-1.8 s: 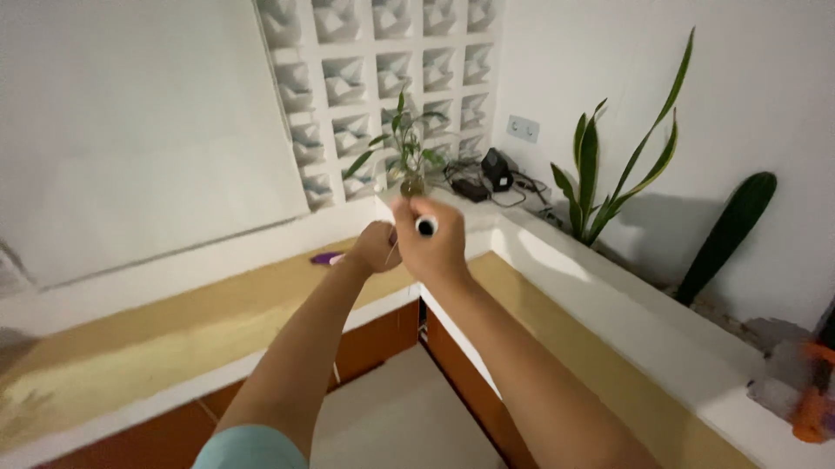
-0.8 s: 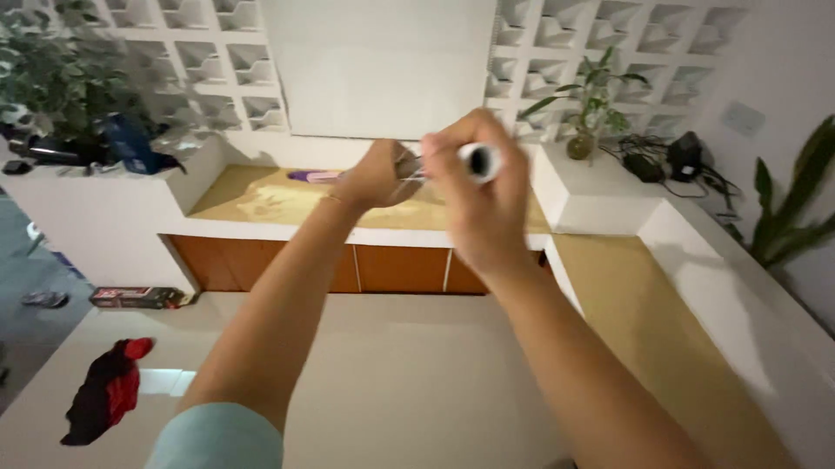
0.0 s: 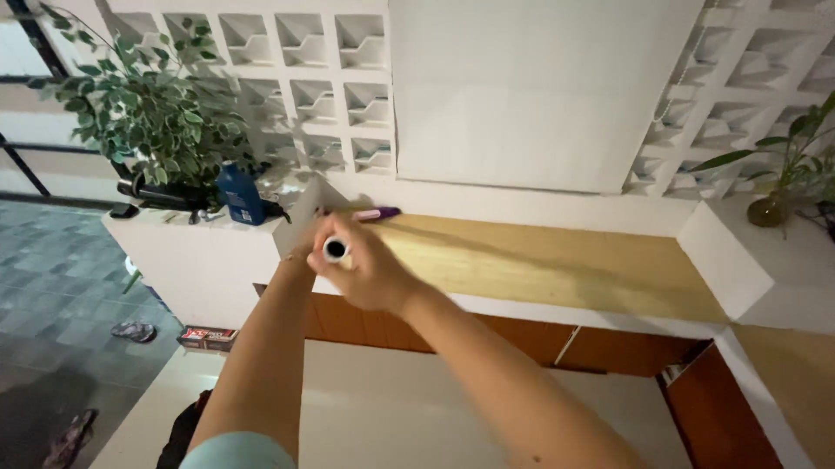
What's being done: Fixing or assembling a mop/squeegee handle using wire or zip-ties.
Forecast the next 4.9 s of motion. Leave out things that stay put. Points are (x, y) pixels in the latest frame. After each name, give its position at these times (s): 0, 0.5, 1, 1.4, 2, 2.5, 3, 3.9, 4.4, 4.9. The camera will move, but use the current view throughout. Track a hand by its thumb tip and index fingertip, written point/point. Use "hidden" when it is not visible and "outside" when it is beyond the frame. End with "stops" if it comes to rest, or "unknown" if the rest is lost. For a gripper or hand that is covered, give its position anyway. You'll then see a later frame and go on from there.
broom with metal handle and purple-pink head: (331, 229) (357, 237) (496, 217) (482, 277) (767, 351) (805, 331) outside hidden hidden hidden
left hand: (381, 234)/(375, 228) (410, 215)/(407, 199) (495, 204)/(463, 227) (494, 265)/(489, 268) (756, 358)/(715, 341) (767, 328)/(742, 321) outside unknown
right hand: (311, 257)/(323, 249) (362, 209)/(396, 213) (668, 64)/(652, 125) (541, 283)/(547, 302) outside outside unknown

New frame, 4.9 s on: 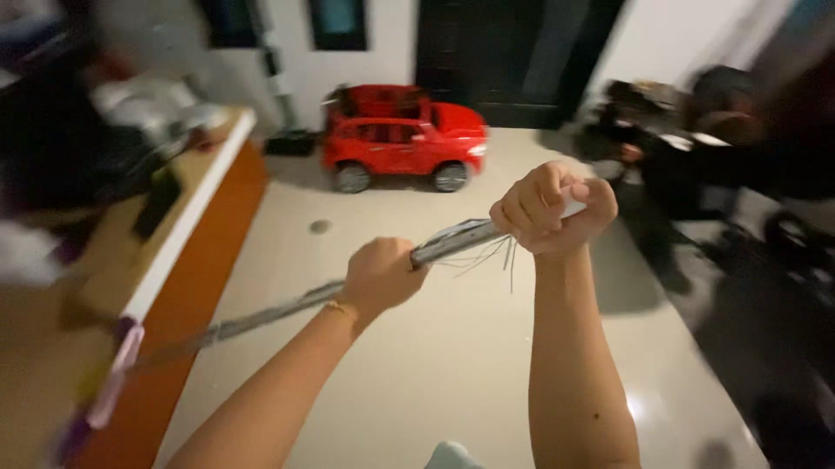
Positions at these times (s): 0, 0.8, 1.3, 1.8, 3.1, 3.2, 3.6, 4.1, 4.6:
broom with metal handle and purple-pink head: (365, 280) (366, 313) outside outside outside outside (368, 403) (363, 368) (505, 419)
left hand: (426, 259)/(410, 273) (405, 280)/(397, 305) outside outside (248, 461)/outside (248, 450)/(234, 468) (411, 386)/(400, 405) (408, 358)/(399, 370) (538, 426)/(520, 433)
right hand: (582, 187)/(560, 211) (462, 164)/(455, 185) outside outside outside (192, 440)/(193, 460) (392, 356)/(400, 363) (425, 348)/(434, 367) (543, 403)/(547, 409)

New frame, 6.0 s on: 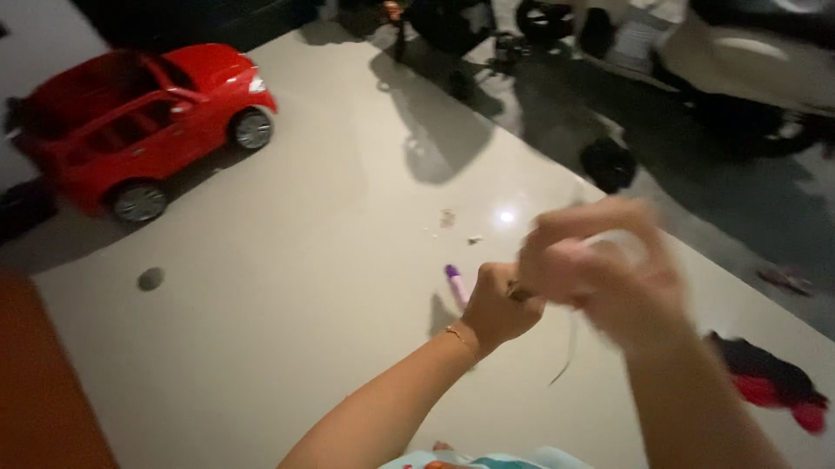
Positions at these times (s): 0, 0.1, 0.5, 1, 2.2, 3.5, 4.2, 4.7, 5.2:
broom with metal handle and purple-pink head: (509, 289) (446, 288) (268, 327) (435, 220) (584, 117) (518, 76) (642, 64) (649, 120) (669, 80)
left hand: (535, 286)/(526, 299) (483, 274)/(477, 289) (314, 307)/(310, 315) (481, 221)/(467, 235) (617, 160)/(600, 167) (537, 135)/(528, 134) (648, 132)/(640, 136) (653, 178)/(637, 178) (672, 147)/(652, 145)
right hand: (563, 258)/(550, 282) (544, 217)/(541, 277) (332, 275)/(342, 298) (447, 167)/(463, 182) (708, 43)/(705, 36) (578, 39)/(566, 55) outside/(708, 11) (695, 67)/(692, 80) (755, 16)/(739, 34)

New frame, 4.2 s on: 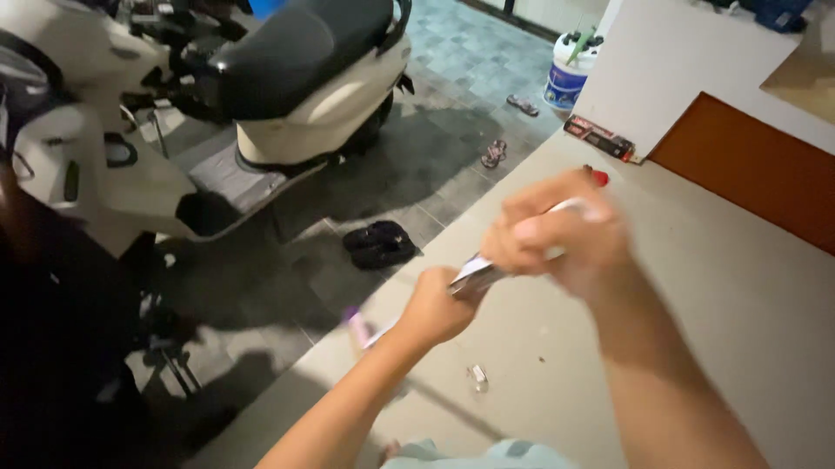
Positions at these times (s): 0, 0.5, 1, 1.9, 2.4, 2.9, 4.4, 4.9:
broom with metal handle and purple-pink head: (441, 294) (451, 275) (432, 249) (655, 340) outside (664, 400) outside outside
left hand: (485, 291)/(478, 297) (484, 277)/(472, 289) (481, 259)/(461, 272) (688, 394)/(656, 382) outside (648, 413)/(630, 395) outside outside
right hand: (530, 237)/(551, 261) (491, 245)/(510, 257) (510, 184)/(524, 209) outside outside (780, 424)/(764, 456) outside outside

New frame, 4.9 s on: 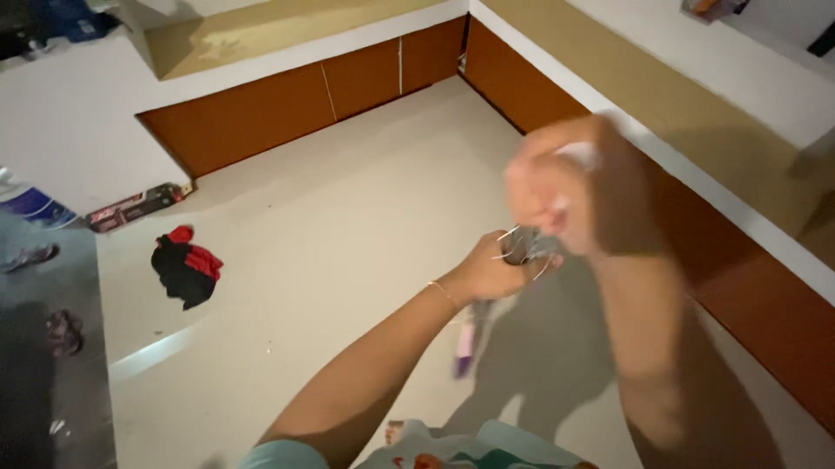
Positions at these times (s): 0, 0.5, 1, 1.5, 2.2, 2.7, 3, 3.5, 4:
broom with metal handle and purple-pink head: (509, 254) (388, 241) (378, 191) (481, 86) (400, 67) (398, 25) (345, 57) outside outside
left hand: (549, 263)/(529, 268) (422, 246)/(416, 250) (417, 195)/(404, 207) (500, 91)/(498, 88) (422, 88)/(413, 102) (420, 54)/(418, 64) (368, 88)/(364, 97) outside/(416, 9) (373, 4)/(380, 0)
right hand: (529, 166)/(555, 203) (406, 192)/(431, 209) (454, 101)/(474, 125) (454, 27)/(475, 32) outside outside outside outside outside

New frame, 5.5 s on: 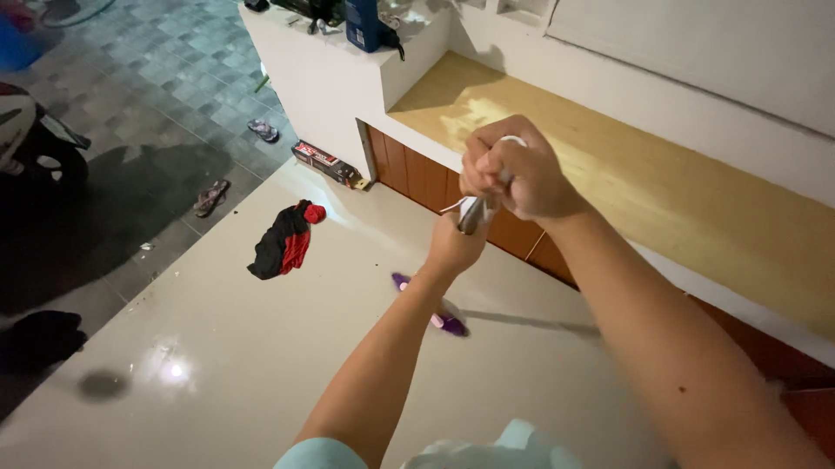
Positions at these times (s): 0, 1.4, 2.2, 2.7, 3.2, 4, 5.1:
broom with metal handle and purple-pink head: (463, 228) (297, 355) (159, 317) (67, 272) (42, 252) (34, 250) outside
black and red cloth: (284, 241) (284, 241) (284, 241) (284, 241) (284, 241) (284, 241) (149, 352)
left hand: (490, 214)/(481, 227) (385, 326)/(390, 314) (233, 300)/(229, 304) (148, 248)/(145, 262) (123, 221)/(114, 241) (114, 218)/(101, 236) (106, 286)/(120, 282)
right hand: (491, 163)/(511, 178) (172, 296)/(213, 322) (77, 277)/(100, 309) outside outside outside outside

